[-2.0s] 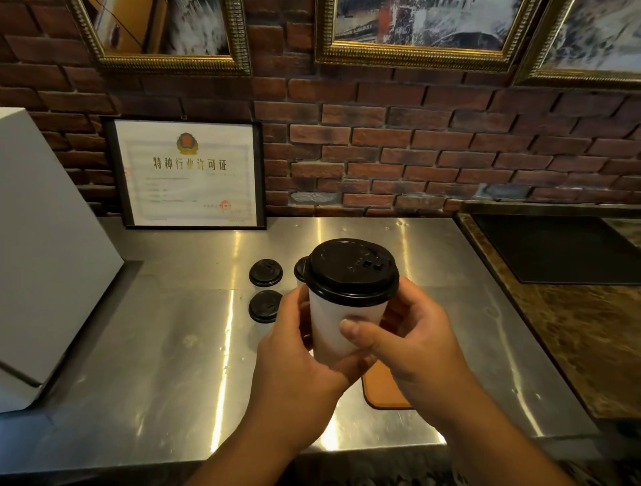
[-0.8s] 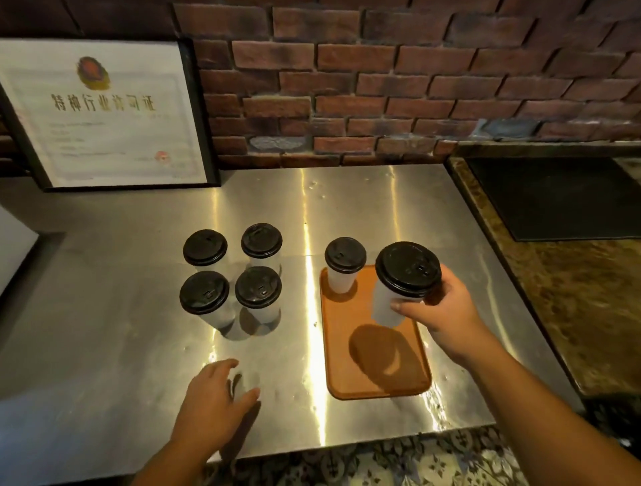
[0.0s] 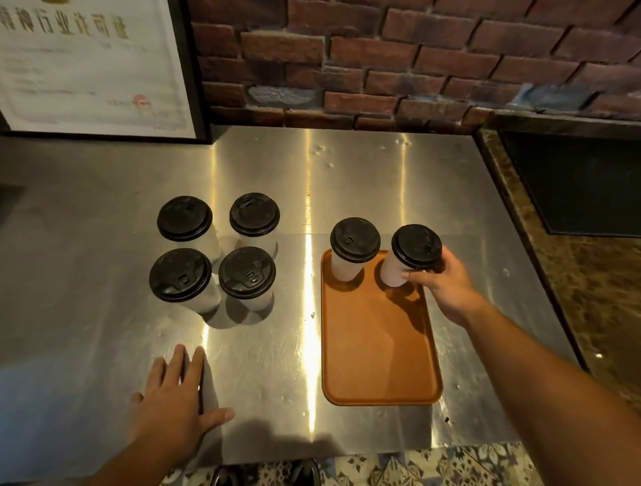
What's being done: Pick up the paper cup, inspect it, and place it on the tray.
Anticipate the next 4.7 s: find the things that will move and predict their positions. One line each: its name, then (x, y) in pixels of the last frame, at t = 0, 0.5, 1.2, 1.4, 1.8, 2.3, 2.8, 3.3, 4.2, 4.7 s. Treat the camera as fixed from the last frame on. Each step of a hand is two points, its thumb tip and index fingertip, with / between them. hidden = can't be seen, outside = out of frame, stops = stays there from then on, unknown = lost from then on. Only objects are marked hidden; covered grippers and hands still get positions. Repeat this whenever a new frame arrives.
white paper cup with black lid: (250, 281) (250, 281) (246, 282) (244, 281) (244, 281) (230, 298) outside hidden hidden hidden
left hand: (239, 407)/(193, 337) (233, 406)/(197, 341) (218, 401)/(190, 339) (218, 401)/(190, 340) (218, 400)/(192, 339) (227, 380)/(204, 325) outside unknown
right hand: (399, 275)/(411, 241) (346, 331)/(351, 319) (238, 307)/(258, 261) (235, 303)/(249, 262) (235, 302)/(250, 263) (225, 318)/(238, 268) outside/(30, 282) unknown

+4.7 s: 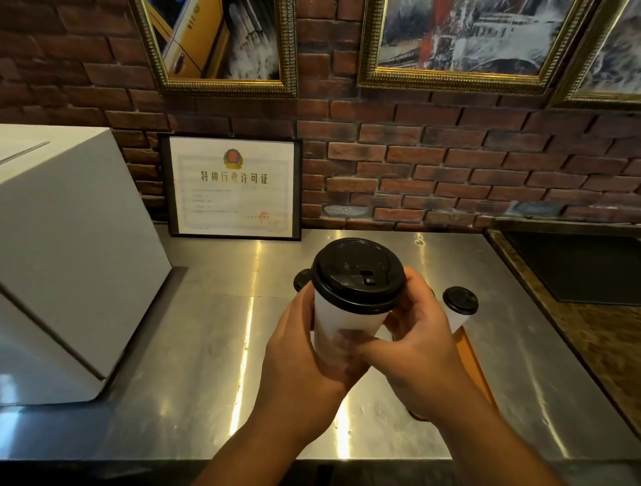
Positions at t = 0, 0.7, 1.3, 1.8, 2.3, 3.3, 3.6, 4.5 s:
left hand: (376, 358)/(334, 289) (378, 347)/(337, 278) (385, 356)/(339, 277) (379, 351)/(332, 276) (381, 351)/(328, 275) (391, 359)/(324, 266) (392, 356)/(333, 265) (398, 359)/(338, 270)
right hand: (329, 345)/(367, 274) (330, 349)/(356, 272) (329, 357)/(364, 277) (333, 365)/(366, 280) (336, 352)/(371, 274) (335, 333)/(371, 267) (339, 324)/(376, 263) (347, 329)/(381, 268)

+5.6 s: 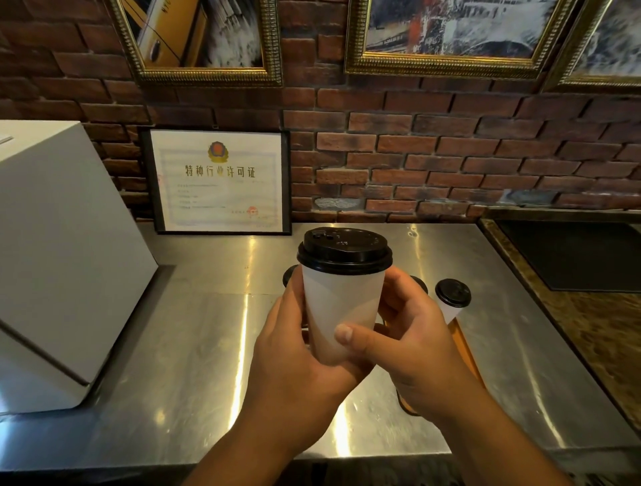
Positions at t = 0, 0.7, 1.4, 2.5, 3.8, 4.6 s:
white paper cup with black lid: (343, 295) (347, 300) (354, 304) (353, 307) (351, 304) (347, 306)
left hand: (385, 358)/(322, 268) (380, 369)/(329, 280) (394, 376)/(336, 280) (382, 365)/(333, 279) (386, 372)/(332, 279) (389, 375)/(332, 285)
right hand: (330, 332)/(363, 262) (332, 348)/(369, 272) (342, 359)/(361, 274) (328, 358)/(366, 273) (331, 355)/(373, 275) (328, 359)/(370, 277)

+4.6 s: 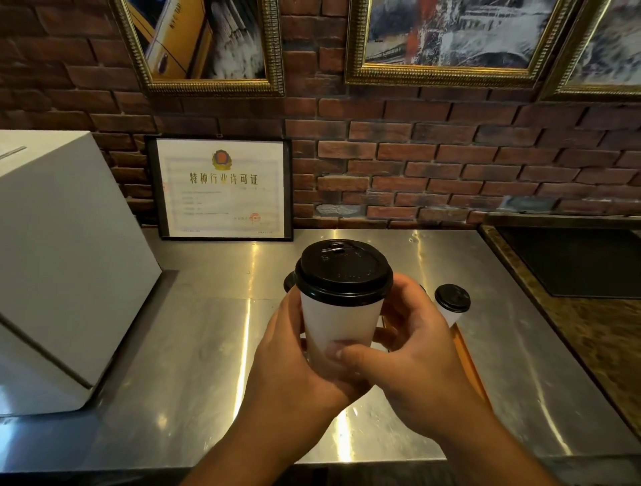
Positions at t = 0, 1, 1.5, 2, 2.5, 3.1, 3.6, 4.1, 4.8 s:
left hand: (382, 373)/(327, 286) (384, 378)/(320, 280) (387, 379)/(319, 278) (385, 379)/(320, 285) (386, 372)/(322, 277) (385, 369)/(322, 273) (390, 364)/(324, 269) (383, 371)/(325, 277) (379, 371)/(326, 277)
right hand: (323, 357)/(363, 278) (321, 344)/(365, 271) (316, 346)/(362, 272) (321, 342)/(363, 272) (323, 342)/(365, 270) (336, 332)/(355, 262) (336, 335)/(356, 264) (337, 329)/(356, 261) (329, 345)/(359, 272)

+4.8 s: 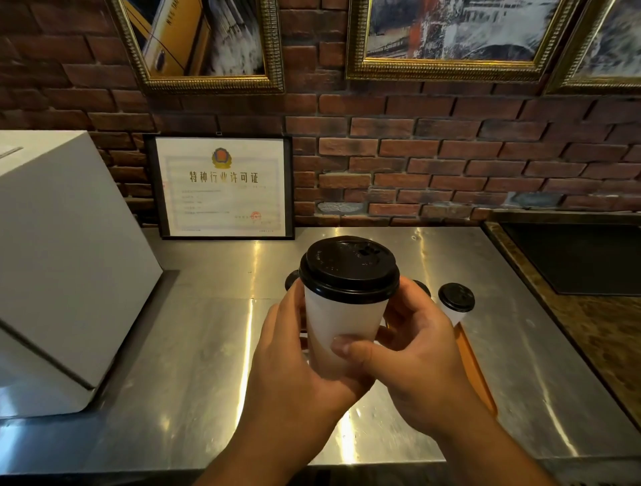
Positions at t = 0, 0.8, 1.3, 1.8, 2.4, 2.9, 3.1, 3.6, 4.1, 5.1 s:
white paper cup with black lid: (346, 306) (339, 311) (342, 314) (343, 318) (340, 317) (340, 314) (342, 314) (345, 313) (347, 308) (352, 302)
left hand: (382, 379)/(327, 282) (377, 380)/(322, 290) (378, 381)/(323, 291) (374, 384)/(330, 298) (370, 381)/(327, 293) (376, 382)/(322, 289) (383, 384)/(323, 287) (379, 381)/(321, 282) (385, 382)/(316, 273) (389, 370)/(329, 273)
right hand: (330, 353)/(361, 276) (327, 364)/(354, 285) (323, 370)/(354, 289) (321, 380)/(356, 286) (318, 379)/(354, 284) (325, 369)/(353, 284) (326, 366)/(356, 282) (330, 364)/(361, 286) (331, 361)/(366, 279) (339, 344)/(376, 271)

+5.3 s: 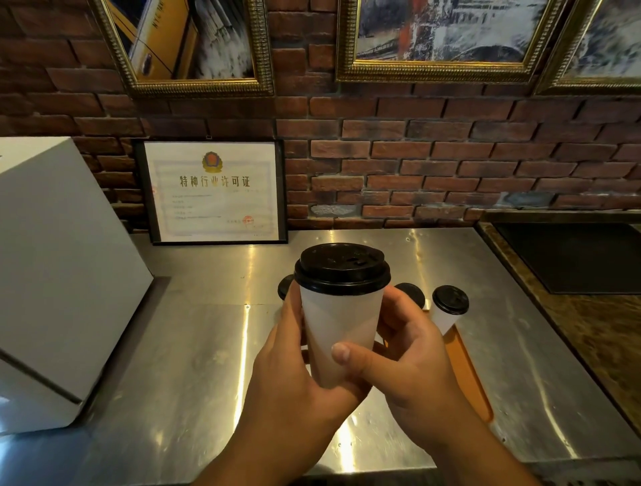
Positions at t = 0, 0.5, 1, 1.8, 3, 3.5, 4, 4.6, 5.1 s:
white paper cup with black lid: (342, 313) (346, 315) (344, 318) (343, 326) (354, 335) (371, 349) (370, 347) (362, 341) (357, 331)
left hand: (383, 384)/(320, 280) (381, 379)/(319, 284) (388, 391)/(320, 286) (374, 378)/(323, 294) (396, 400)/(335, 296) (412, 411)/(353, 306) (413, 404)/(353, 303) (399, 398)/(337, 306) (389, 381)/(332, 298)
right hand: (329, 354)/(358, 282) (335, 359)/(365, 281) (336, 354)/(369, 288) (339, 355)/(365, 291) (383, 310)/(357, 270) (421, 238)/(341, 271) (414, 254)/(355, 263) (359, 339)/(381, 243) (352, 375)/(369, 270)

